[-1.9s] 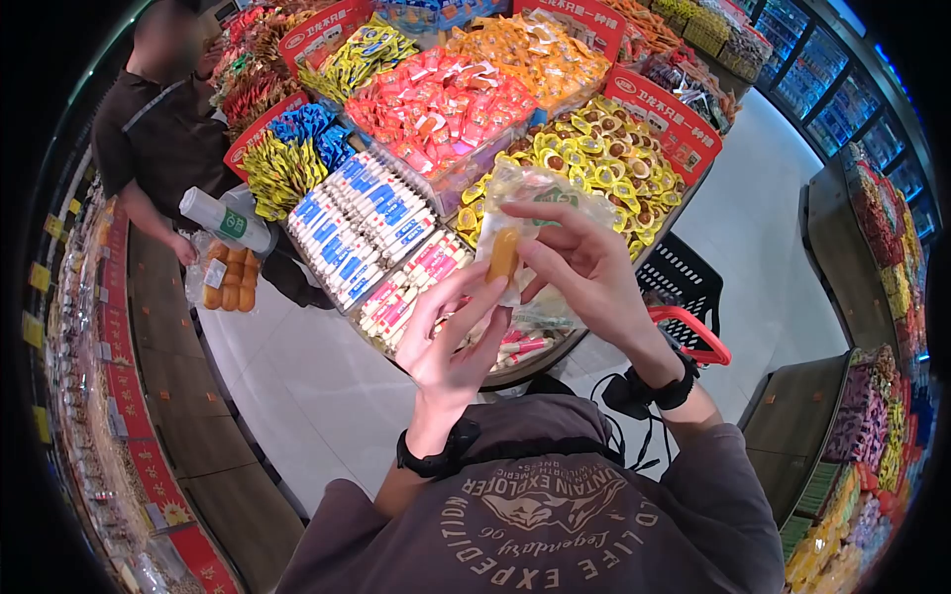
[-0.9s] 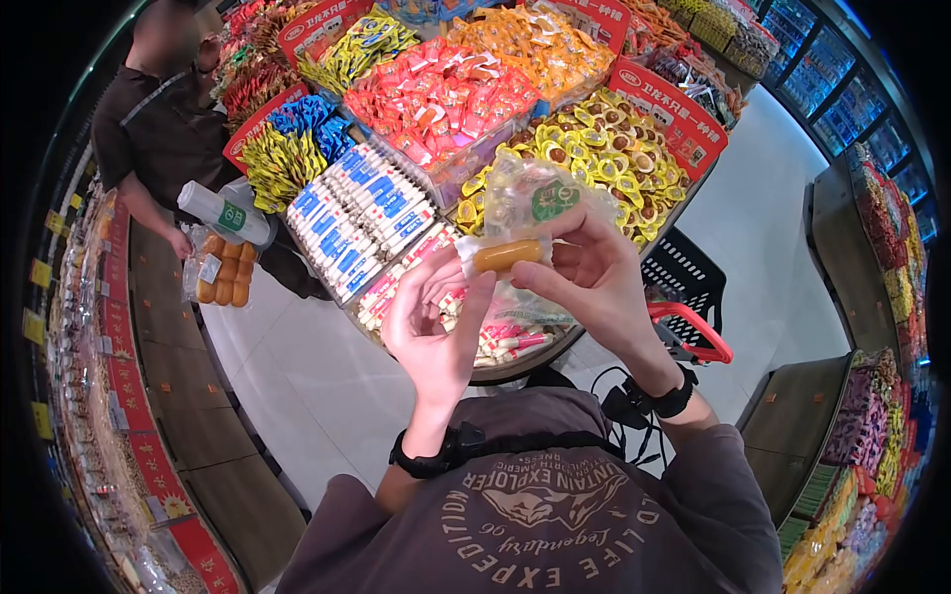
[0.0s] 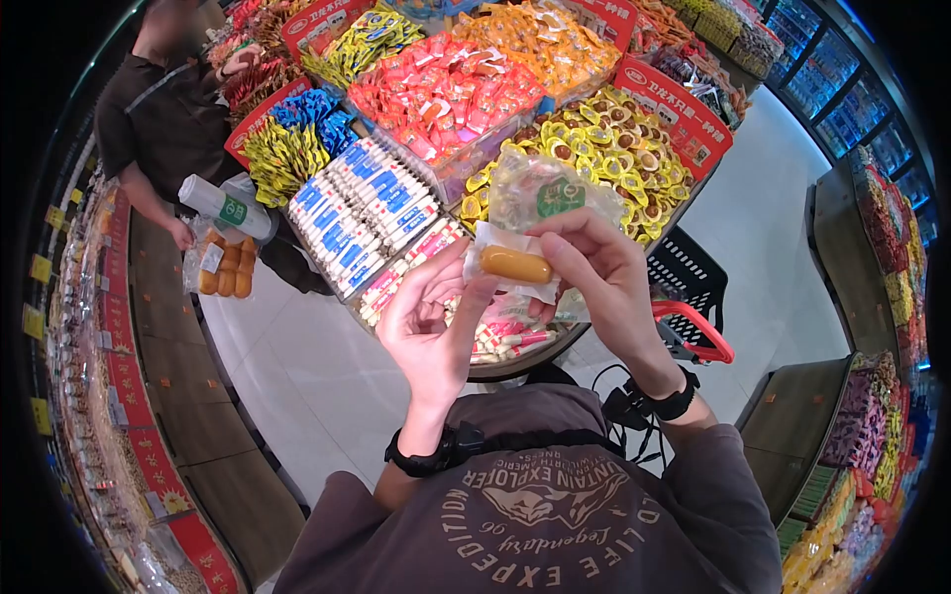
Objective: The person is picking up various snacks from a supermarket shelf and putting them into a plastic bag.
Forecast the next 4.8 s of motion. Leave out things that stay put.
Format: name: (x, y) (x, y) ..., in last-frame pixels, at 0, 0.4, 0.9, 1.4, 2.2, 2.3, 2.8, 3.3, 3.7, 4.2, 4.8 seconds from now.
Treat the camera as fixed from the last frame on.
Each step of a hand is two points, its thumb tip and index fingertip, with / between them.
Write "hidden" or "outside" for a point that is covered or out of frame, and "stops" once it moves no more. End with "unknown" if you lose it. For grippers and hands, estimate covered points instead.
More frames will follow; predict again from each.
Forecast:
small orange sausage packet: (514, 264) (512, 262) (515, 258) (527, 260) (525, 266) (528, 269) (529, 263) (530, 262) (589, 257) (538, 304) hidden
clear plastic bag with green logo: (547, 217) (547, 217) (547, 217) (547, 217) (547, 217) (547, 217) (547, 217) (547, 217) (547, 217) (571, 230) (563, 234)
left hand: (484, 279)/(456, 240) (486, 279)/(456, 235) (488, 273)/(460, 230) (501, 276)/(471, 226) (510, 294)/(486, 243) (509, 292)/(493, 250) (525, 295)/(512, 296) (522, 293)/(515, 291) (526, 319)/(517, 274) (504, 288)/(504, 281) (511, 307)/(509, 294)
right hand: (552, 242)/(529, 233) (550, 239)/(520, 224) (554, 233)/(528, 221) (563, 232)/(544, 220) (567, 234)/(539, 238) (568, 237)/(537, 249) (541, 258)/(546, 266) (541, 272)/(539, 266) (596, 254)/(585, 238) (535, 281)/(528, 285) (521, 223)/(511, 212)

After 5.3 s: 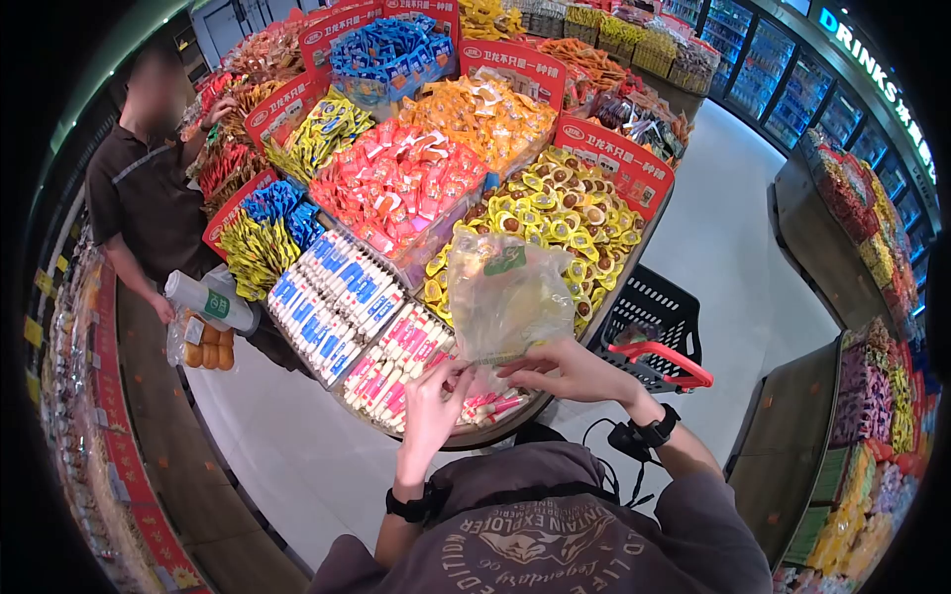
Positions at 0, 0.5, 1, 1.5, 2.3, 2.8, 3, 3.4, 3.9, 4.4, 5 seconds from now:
white sausage stick with blue label: hidden hidden hidden hidden (374, 305) (393, 306) (425, 332) (496, 327) (531, 323) (540, 308) (538, 309)
left hand: (467, 366)/(463, 359) (471, 359)/(469, 354) (467, 322)/(462, 319) (400, 335)/(395, 334) (366, 316)/(364, 314) (357, 318)/(358, 305) (387, 340)/(385, 320) (446, 331)/(436, 301) (475, 332)/(470, 306) (485, 315)/(476, 294) (483, 316)/(474, 294)
right hand: (517, 374)/(504, 361) (531, 304)/(519, 295) (511, 320)/(508, 303) (511, 273)/(504, 266) (508, 307)/(508, 291) (475, 319)/(472, 290) (473, 337)/(474, 307) (546, 335)/(550, 305) (580, 324)/(580, 307) (582, 316)/(593, 288) (579, 319)/(585, 297)

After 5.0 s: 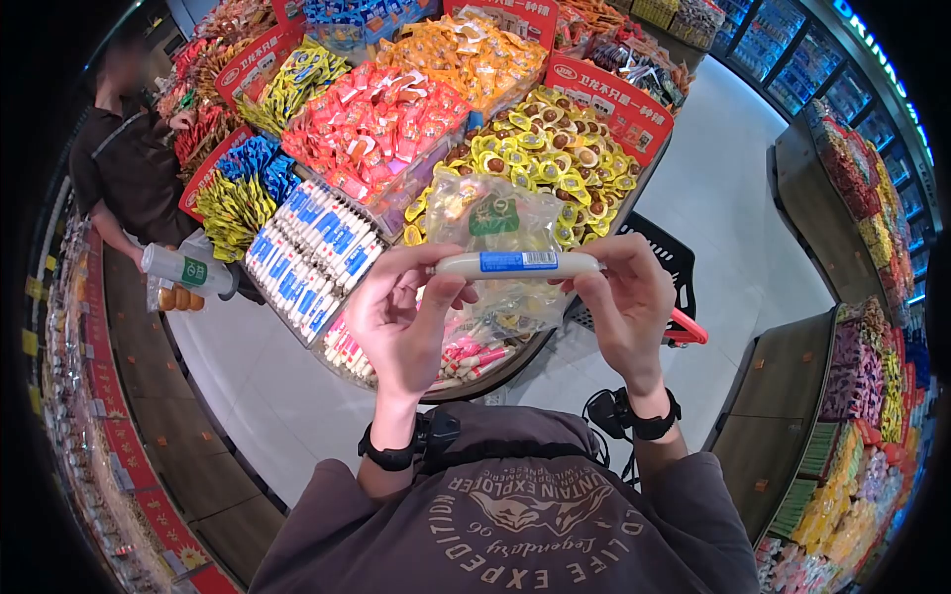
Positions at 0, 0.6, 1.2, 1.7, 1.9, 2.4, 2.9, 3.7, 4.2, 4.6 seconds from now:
white sausage stick with blue label: (517, 264) (510, 277) (494, 289) (500, 294) (499, 291) (501, 293) (496, 313) (508, 289) (506, 307) (524, 290)
left hand: (453, 274)/(442, 247) (444, 283)/(435, 256) (429, 297)/(418, 270) (440, 303)/(428, 275) (435, 298)/(425, 273) (435, 303)/(424, 277) (498, 331)/(482, 296) (465, 313)/(458, 288) (507, 329)/(507, 298) (512, 322)/(500, 292)
right hand: (565, 277)/(573, 251) (562, 289)/(571, 258) (549, 293)/(554, 261) (558, 292)/(559, 271) (554, 289)/(559, 264) (551, 296)/(555, 270) (496, 320)/(488, 290) (535, 289)/(539, 263) (497, 328)/(505, 296) (542, 276)/(539, 259)

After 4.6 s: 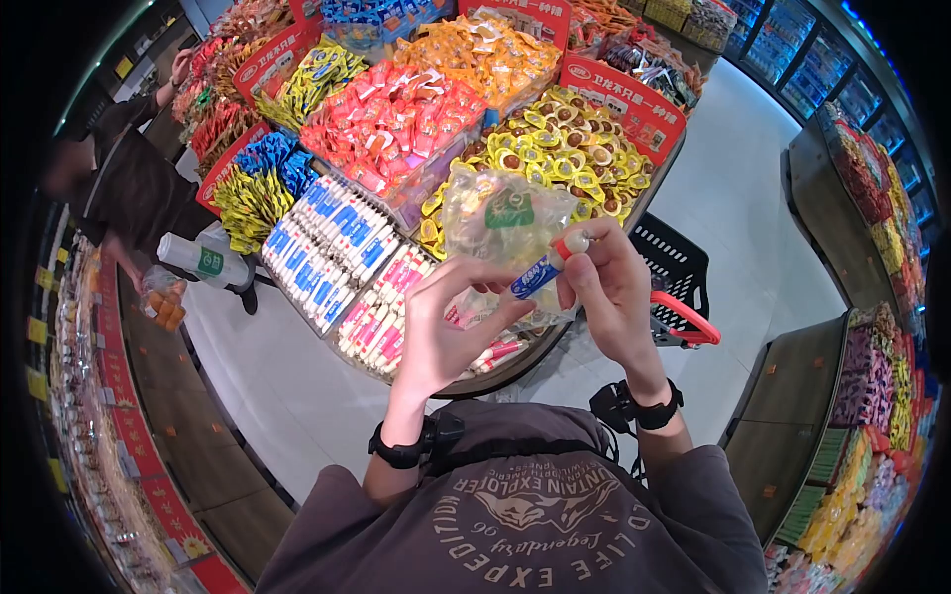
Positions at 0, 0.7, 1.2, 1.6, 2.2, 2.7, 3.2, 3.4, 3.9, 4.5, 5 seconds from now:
white sausage stick with blue label: (538, 275) (504, 273) (505, 286) (500, 279) (497, 276) (500, 282) (507, 283) (503, 282) (503, 283) (497, 284) (506, 288)
left hand: (527, 307)/(515, 277) (475, 283)/(457, 252) (479, 298)/(461, 268) (474, 291)/(458, 265) (478, 291)/(458, 261) (482, 295)/(462, 263) (492, 300)/(474, 266) (487, 299)/(468, 267) (486, 301)/(467, 269) (481, 298)/(463, 268) (491, 303)/(471, 271)
right hand: (556, 259)/(553, 243) (537, 285)/(541, 259) (542, 284)/(540, 281) (543, 270)/(533, 264) (533, 279)/(531, 257) (534, 284)/(529, 275) (543, 287)/(542, 272) (541, 287)/(541, 264) (549, 280)/(545, 263) (539, 289)/(542, 268) (547, 288)/(548, 274)

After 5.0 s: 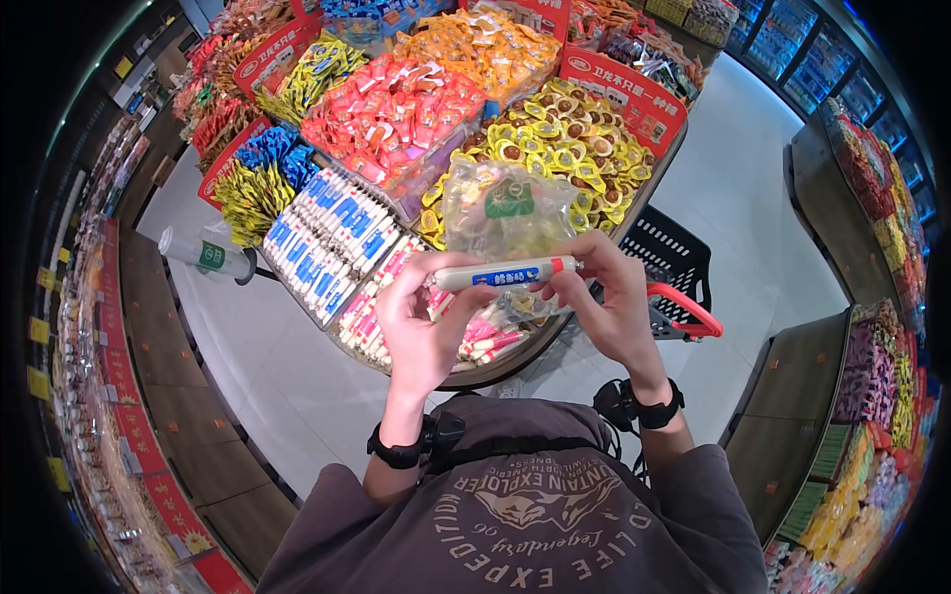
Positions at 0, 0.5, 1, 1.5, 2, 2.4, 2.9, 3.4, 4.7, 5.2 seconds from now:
white sausage stick with blue label: (504, 273) (500, 273) (502, 274) (494, 273) (525, 273) (518, 305) hidden hidden hidden hidden
left hand: (489, 289)/(469, 256) (482, 290)/(464, 259) (483, 290)/(466, 258) (476, 288)/(460, 259) (510, 303)/(493, 268) (478, 287)/(478, 270) (487, 307)/(493, 280) (477, 293)/(480, 272) (322, 292)/(324, 282) (289, 302)/(284, 278)
right hand: (545, 273)/(546, 259) (537, 275)/(539, 255) (534, 281)/(539, 262) (526, 279)/(525, 252) (533, 278)/(531, 254) (520, 318)/(523, 326) (505, 208)/(497, 205) (496, 236)/(490, 236) (342, 304)/(328, 292) (276, 288)/(268, 276)

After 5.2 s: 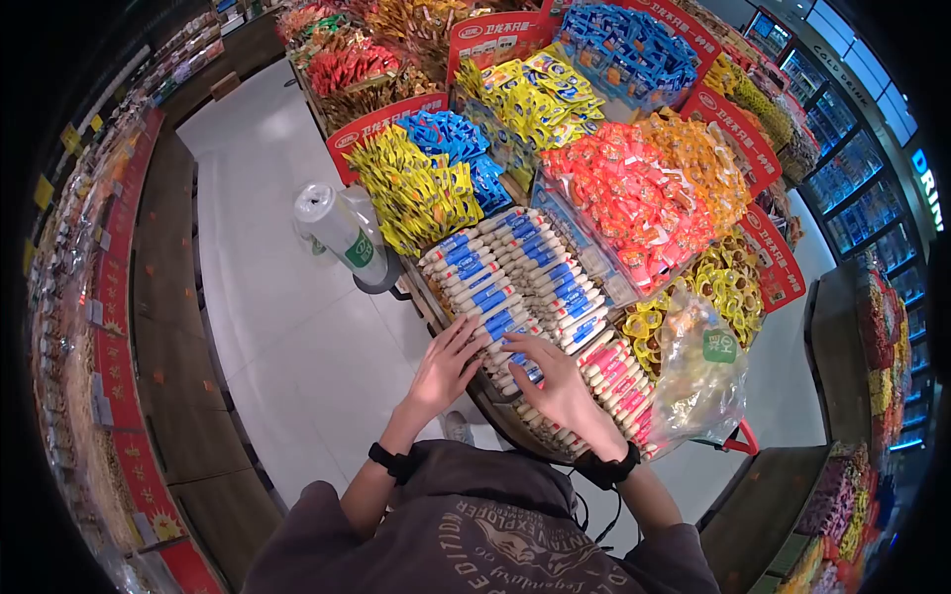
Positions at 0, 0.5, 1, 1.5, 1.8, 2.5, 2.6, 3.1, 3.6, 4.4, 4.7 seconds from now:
yellow and blue snack packet: hidden hidden (480, 200) (503, 213) (515, 279) (718, 372) (726, 378) (746, 383) (762, 406) (768, 403) (774, 408)
left hand: (477, 360)/(485, 332) (469, 357)/(483, 334) (467, 358)/(480, 333) (473, 353)/(479, 327) (502, 323)/(508, 305) (693, 412)/(700, 399) (702, 417)/(708, 403) (738, 421)/(738, 412) (741, 437)/(740, 420) (749, 433)/(750, 399) (744, 444)/(751, 416)
right hand: (517, 361)/(512, 344) (475, 218)/(483, 205) (486, 197)/(489, 200) (533, 204)/(535, 212) (555, 258)/(555, 262) (763, 347)/(742, 347) (770, 354)/(748, 352) (786, 375)/(786, 348) (779, 396)/(788, 389) (789, 407)/(793, 371) (794, 407)/(796, 372)

